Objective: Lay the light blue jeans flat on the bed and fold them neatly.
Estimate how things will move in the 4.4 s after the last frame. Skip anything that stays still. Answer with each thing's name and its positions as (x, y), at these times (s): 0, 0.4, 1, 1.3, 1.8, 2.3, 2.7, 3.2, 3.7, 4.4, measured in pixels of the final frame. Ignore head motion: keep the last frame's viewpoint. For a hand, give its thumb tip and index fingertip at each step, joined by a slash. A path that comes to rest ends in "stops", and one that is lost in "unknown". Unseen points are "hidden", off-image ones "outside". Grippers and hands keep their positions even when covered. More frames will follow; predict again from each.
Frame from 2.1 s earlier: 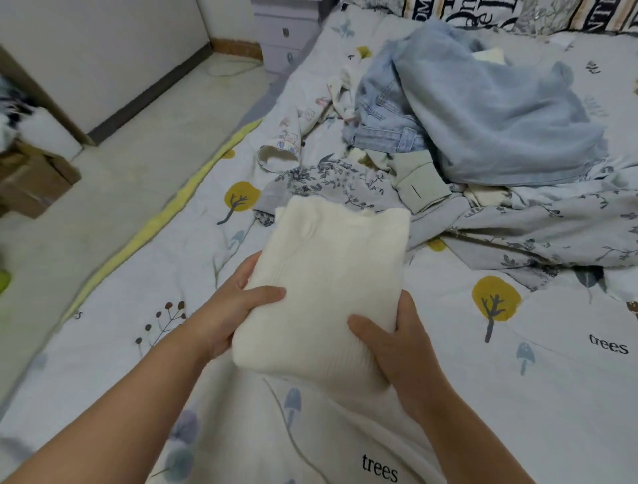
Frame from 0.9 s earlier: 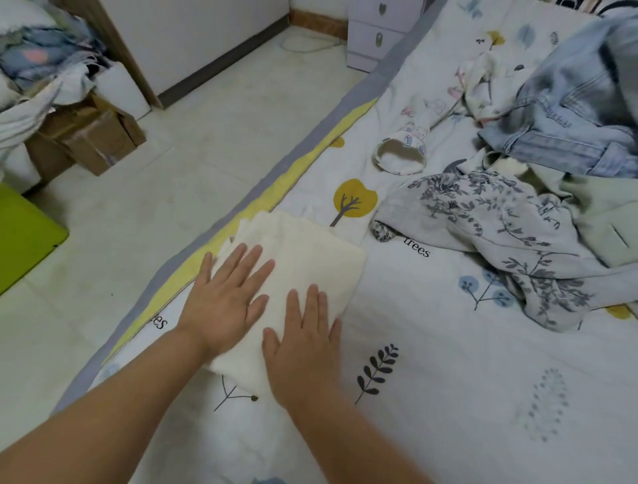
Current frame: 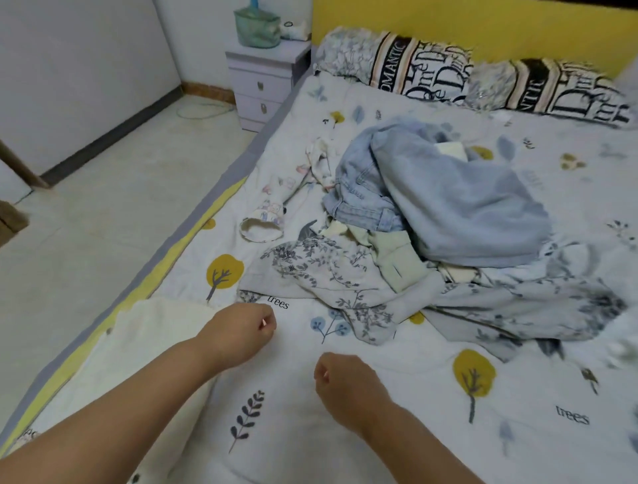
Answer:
light blue jeans: (439, 195) (439, 195) (454, 202) (507, 184) (599, 177) hidden hidden hidden hidden hidden
left hand: (272, 316)/(273, 325) (384, 263)/(385, 264) (436, 221)/(419, 204) (499, 203)/(511, 195) (572, 209)/(464, 159) outside/(507, 248) unknown
right hand: (324, 368)/(315, 370) (469, 286)/(466, 276) (485, 256)/(471, 248) (488, 260)/(532, 198) outside unknown

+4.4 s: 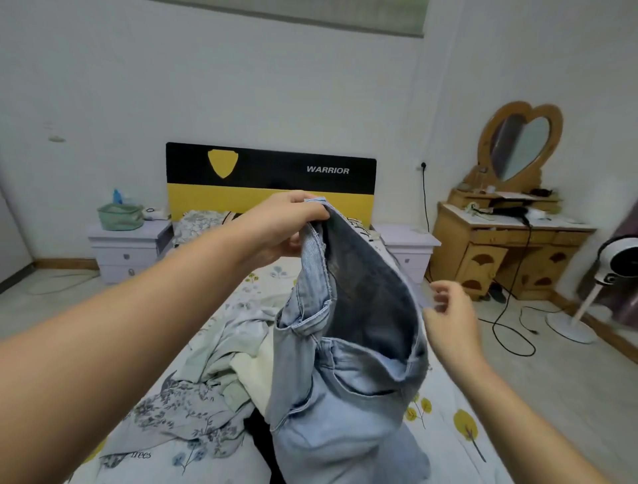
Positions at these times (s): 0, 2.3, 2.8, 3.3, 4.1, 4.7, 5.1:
light blue jeans: (344, 384) (390, 425) (406, 476) (434, 468) outside outside outside
left hand: (325, 216)/(335, 213) (359, 173)/(337, 191) (405, 329)/(393, 336) (446, 334)/(439, 339) (450, 421)/(446, 413) (465, 429)/(469, 423) (464, 444)/(465, 419)
right hand: (428, 308)/(425, 289) outside (552, 450)/(556, 451) (559, 421)/(558, 421) (483, 474)/(486, 455) (501, 449)/(499, 448) (496, 424)/(496, 426)

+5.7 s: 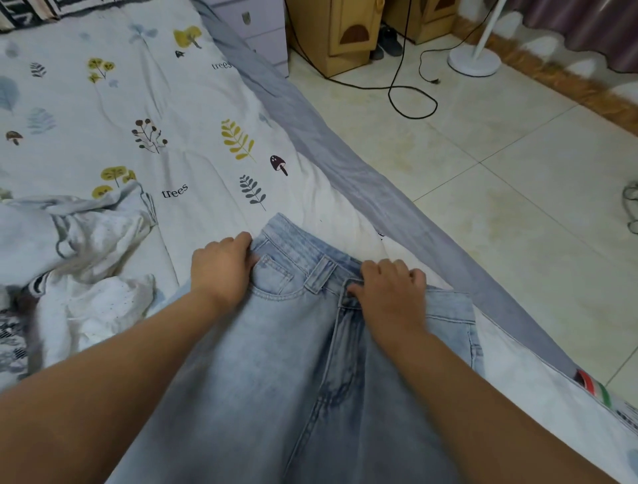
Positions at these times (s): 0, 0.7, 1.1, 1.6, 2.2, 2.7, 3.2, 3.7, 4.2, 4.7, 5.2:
light blue jeans: (314, 404) (306, 409) (293, 422) (291, 430) (291, 430) (272, 422) outside outside outside outside outside
left hand: (253, 247)/(240, 250) (275, 219)/(261, 203) (334, 295)/(321, 255) (279, 370)/(286, 336) outside outside outside unknown
right hand: (350, 299)/(368, 289) (439, 282)/(454, 284) (346, 312)/(368, 291) (345, 362)/(354, 326) outside outside outside outside outside outside outside

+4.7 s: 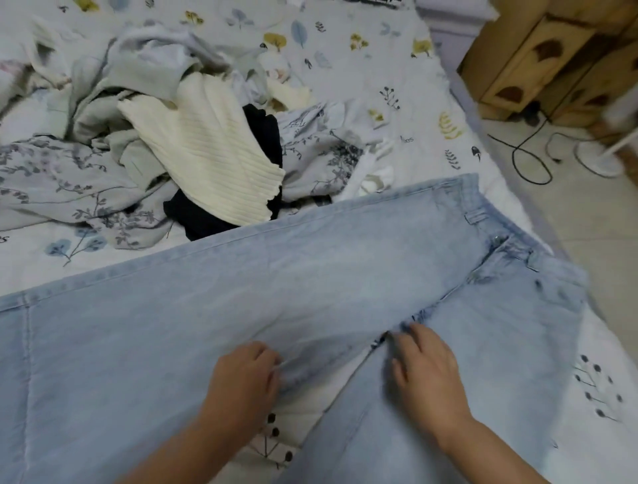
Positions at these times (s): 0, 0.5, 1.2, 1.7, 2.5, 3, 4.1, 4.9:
light blue jeans: (344, 334) (381, 332) (412, 313) (460, 292) (405, 263) (382, 235) (425, 270) (413, 285)
left hand: (274, 374)/(275, 384) (367, 359)/(363, 323) (473, 360)/(456, 355) (500, 334)/(496, 330) (361, 249)/(361, 256) (324, 180)/(319, 187) (373, 226)/(363, 238) (375, 228)/(369, 234)
right hand: (394, 370)/(394, 355) (532, 381)/(570, 386) (569, 357)/(561, 364) (529, 272)/(545, 277) (506, 211)/(522, 192) (485, 172)/(496, 176) (558, 259)/(576, 281) (508, 251)/(511, 256)

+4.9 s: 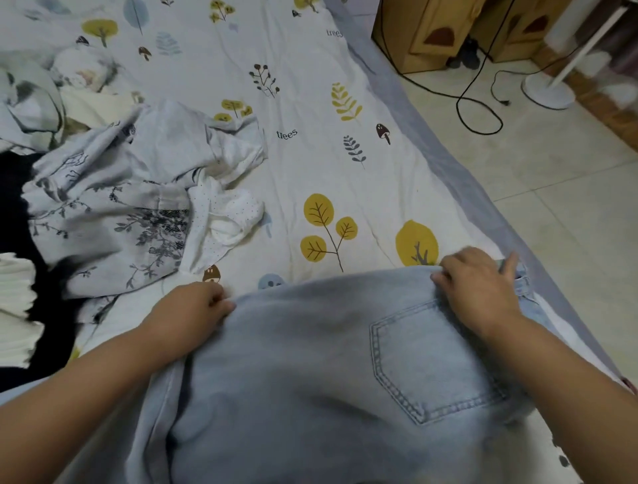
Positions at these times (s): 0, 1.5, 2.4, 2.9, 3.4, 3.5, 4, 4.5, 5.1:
light blue jeans: (289, 384) (205, 445) outside outside outside outside outside outside outside
left hand: (236, 292)/(219, 309) (182, 417)/(185, 382) outside outside outside outside outside outside outside
right hand: (436, 272)/(442, 275) (365, 365)/(368, 339) outside outside (86, 363)/(121, 347) (83, 360)/(115, 351) (41, 414)/(69, 405) (26, 419)/(61, 362) outside

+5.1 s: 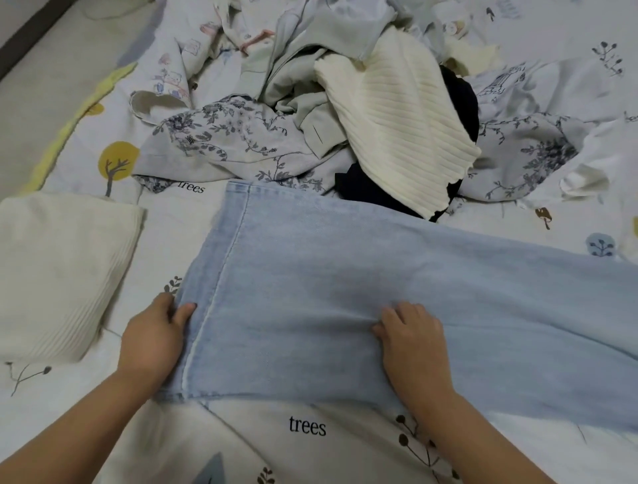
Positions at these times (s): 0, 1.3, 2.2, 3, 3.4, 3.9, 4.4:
light blue jeans: (404, 314) (439, 327) (434, 309) (434, 347) (432, 341) (408, 346) (408, 346)
left hand: (188, 299)/(175, 320) (361, 370)/(363, 357) (404, 414)/(464, 362) (632, 442)/(615, 389) (637, 443)/(613, 380) (613, 365)/(572, 325) (600, 353)/(552, 341)
right hand: (384, 322)/(387, 331) (484, 397)/(469, 347) outside outside outside outside outside

